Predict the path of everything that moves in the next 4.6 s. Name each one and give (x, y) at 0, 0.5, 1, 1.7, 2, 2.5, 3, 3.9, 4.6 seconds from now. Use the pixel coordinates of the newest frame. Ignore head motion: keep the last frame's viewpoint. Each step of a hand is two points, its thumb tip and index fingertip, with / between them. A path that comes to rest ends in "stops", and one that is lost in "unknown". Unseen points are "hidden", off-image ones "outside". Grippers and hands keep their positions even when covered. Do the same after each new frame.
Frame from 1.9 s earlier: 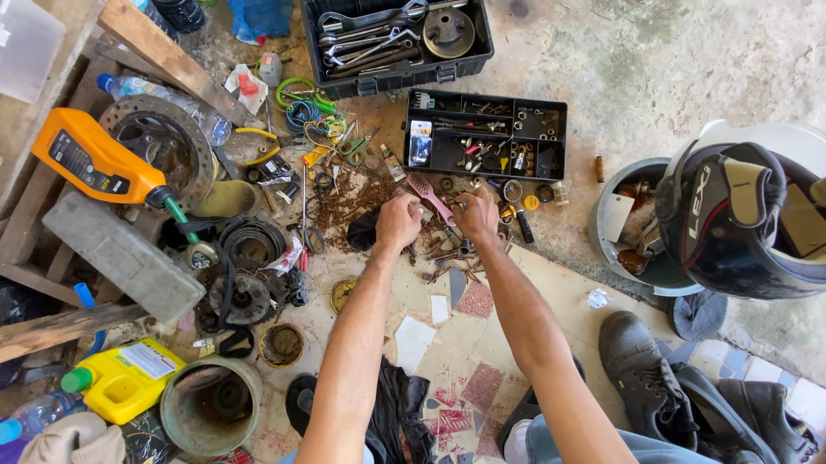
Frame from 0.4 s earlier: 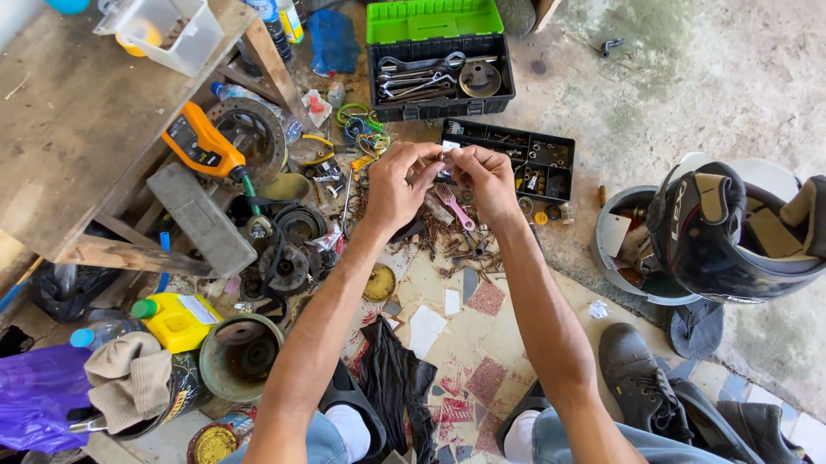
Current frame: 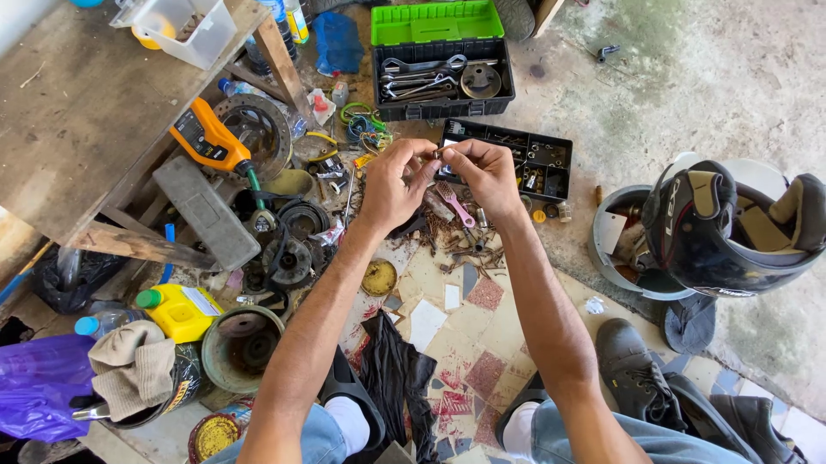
pink-handled brush: (456, 205) (456, 205) (449, 206) (456, 154) (454, 111) (445, 135) (464, 118) (448, 127) (458, 121)
small metal nut: (439, 152) (436, 157) (431, 169) (430, 147) (421, 122) (423, 122) (423, 114) stops
left hand: (441, 164)/(432, 150) (432, 162)/(431, 154) (430, 169)/(427, 170) (431, 154)/(428, 149) (425, 130)/(420, 118) (426, 136)/(425, 120) (422, 125)/(418, 106) (415, 121)/(425, 119) (409, 113)/(420, 114)
right hand: (448, 154)/(443, 155) (445, 153)/(440, 158) (456, 219)/(460, 209) (470, 173)/(463, 178) (457, 130)/(449, 137) (456, 146)/(452, 153) (475, 129)/(469, 140) (457, 136)/(454, 143) (467, 132)/(465, 139)

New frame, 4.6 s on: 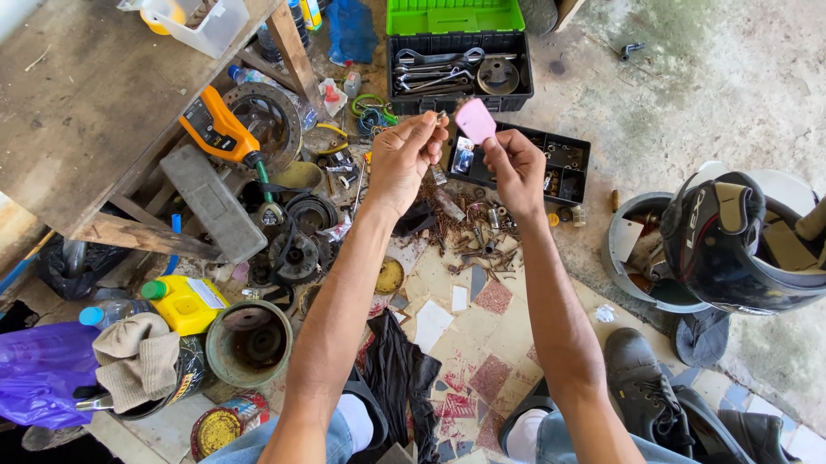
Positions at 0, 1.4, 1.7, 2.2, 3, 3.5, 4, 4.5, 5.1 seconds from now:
pink-handled brush: (478, 126) (462, 195) stops
small black cloth: (416, 217) (410, 211) (410, 201) (434, 132) (499, 131) (491, 131) (510, 134) (507, 135) (455, 135)
small metal nut: (441, 117) (406, 171) (399, 166) (408, 129) (482, 123) (492, 128) (503, 134) (469, 126) (436, 118)
left hand: (429, 119)/(440, 121) (406, 177)/(407, 171) (399, 169)/(400, 166) (408, 134)/(410, 131) (481, 132)/(481, 115) (487, 147)/(484, 139) (496, 140)/(501, 126) (501, 145)/(503, 132) (436, 125)/(437, 108)
right hand: (489, 140)/(485, 147) (429, 217)/(423, 204) (419, 207)/(422, 201) (465, 123)/(459, 124) (526, 109)/(496, 92) (498, 136)/(494, 136) (529, 128)/(521, 124) (514, 134)/(505, 127) (472, 126)/(461, 119)

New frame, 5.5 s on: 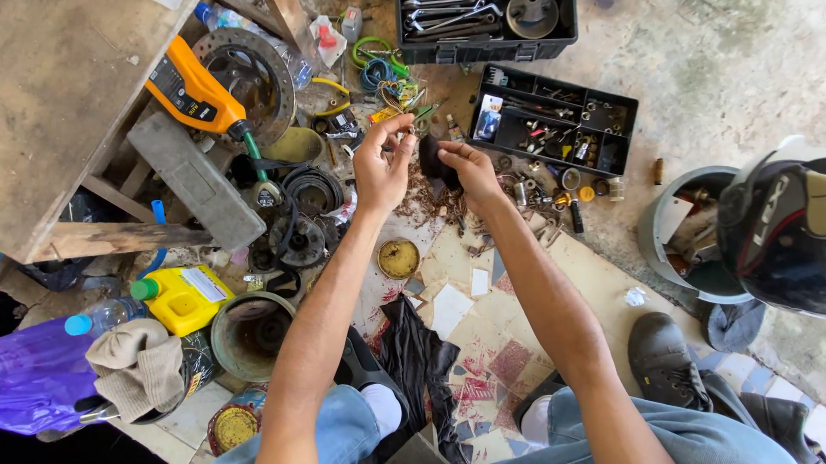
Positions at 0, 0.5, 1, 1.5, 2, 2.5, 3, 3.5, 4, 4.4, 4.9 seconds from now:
small black cloth: (436, 160) (426, 161) (415, 162) (405, 162) stops
small metal nut: (410, 128) (426, 131) (492, 138) (611, 149) (626, 99) (611, 83) (572, 86) (547, 89) hidden hidden hidden
left hand: (414, 136)/(410, 116) (423, 139)/(417, 119) (483, 152)/(484, 126) (553, 140)/(561, 120) (599, 106)/(611, 83) (603, 82)/(610, 69) (573, 85)/(577, 74) (546, 91)/(550, 79) (534, 95)/(538, 73) (537, 97)/(540, 75) (533, 128)/(537, 104)
right hand: (442, 151)/(437, 145) (446, 120)/(434, 131) (509, 134)/(501, 129) (628, 154)/(621, 149) (640, 103)/(638, 96) (623, 87)/(619, 81) (575, 91)/(572, 90) (549, 95)/(548, 91) (559, 100)/(560, 93) (565, 105)/(565, 96) (563, 118)/(566, 108)

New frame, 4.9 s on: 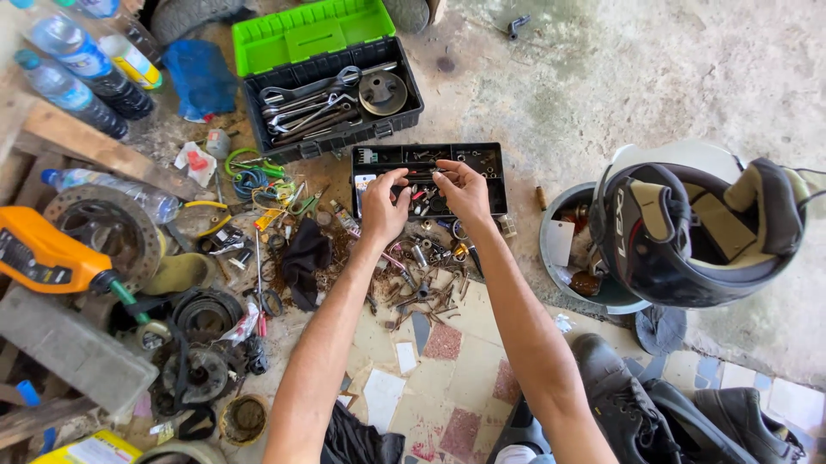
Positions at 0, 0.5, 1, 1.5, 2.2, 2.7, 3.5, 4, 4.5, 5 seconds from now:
worn wooden wire brush: hidden hidden hidden (368, 248) (392, 217) (399, 219) (390, 226) (394, 222) (398, 217) (392, 215)
thin rusty bolt: hidden hidden hidden hidden hidden hidden (374, 235) (372, 221) (353, 222) (347, 222)
left hand: (410, 191)/(405, 169) (388, 225)/(383, 204) (350, 256)/(348, 246) (337, 267)/(337, 257) (347, 264)/(339, 262) (353, 252)/(349, 252) (370, 238)/(375, 234) (377, 225)/(377, 217) (355, 224)/(359, 214) (354, 222)/(355, 213)
right hand: (435, 174)/(436, 163) (432, 207)/(433, 196) (401, 243)/(404, 231) (385, 262)/(378, 254) (403, 231)/(404, 228) (405, 237)/(407, 226) (385, 227)/(384, 223) (385, 216)/(384, 221) (405, 232)/(409, 211) (403, 223)/(403, 217)

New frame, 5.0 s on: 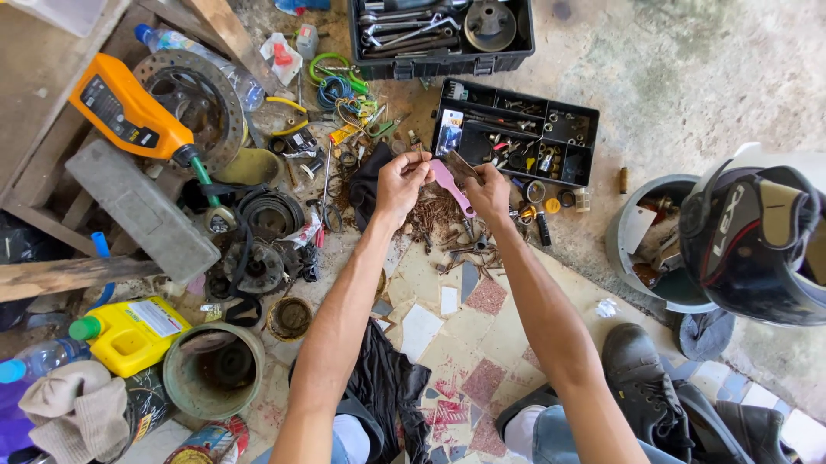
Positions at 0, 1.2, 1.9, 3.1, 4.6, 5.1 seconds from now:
worn wooden wire brush: (462, 168) (563, 144) (439, 259) (444, 192) (399, 281) (474, 205)
thin rusty bolt: (419, 162) (474, 189) (432, 175) (431, 177) hidden (424, 174)
left hand: (427, 164)/(430, 155) (474, 212)/(490, 185) (434, 184)/(444, 193) (427, 196)/(438, 177) (415, 180)/(419, 168) (418, 183)/(427, 170)
right hand: (472, 179)/(473, 173) (551, 113)/(561, 106) (445, 192)/(471, 180) (465, 150)/(477, 146) (427, 199)/(446, 171) (498, 154)/(530, 128)

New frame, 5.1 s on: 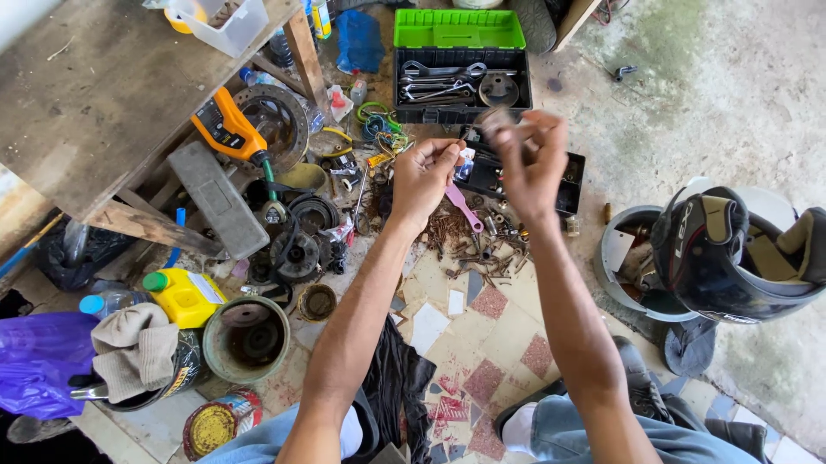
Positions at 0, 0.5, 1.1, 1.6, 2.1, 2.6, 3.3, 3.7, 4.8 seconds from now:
small black cloth: (386, 198) (386, 198) (386, 198) (428, 138) (424, 126) (487, 74) (605, 240) (588, 256) (590, 260)
worn wooden wire brush: (498, 128) (512, 118) (468, 194) (472, 198) (476, 203) (476, 203) hidden hidden hidden
thin rusty bolt: (461, 146) (456, 150) (424, 174) (398, 183) (399, 173) (450, 147) hidden hidden hidden
left hand: (457, 150)/(463, 144) (454, 160)/(458, 154) (421, 183)/(425, 177) (398, 186)/(400, 183) (399, 179)/(401, 177) (449, 158)/(452, 156) (492, 171)/(490, 171) (491, 174)/(500, 172) (496, 184)/(492, 171)
right hand: (509, 129)/(528, 113) (518, 121)/(525, 112) (471, 202)/(475, 200) (431, 192)/(434, 186) (433, 184)/(439, 178) (498, 145)/(498, 138) (507, 161)/(500, 165) (511, 166)/(501, 173) (513, 163)/(502, 164)

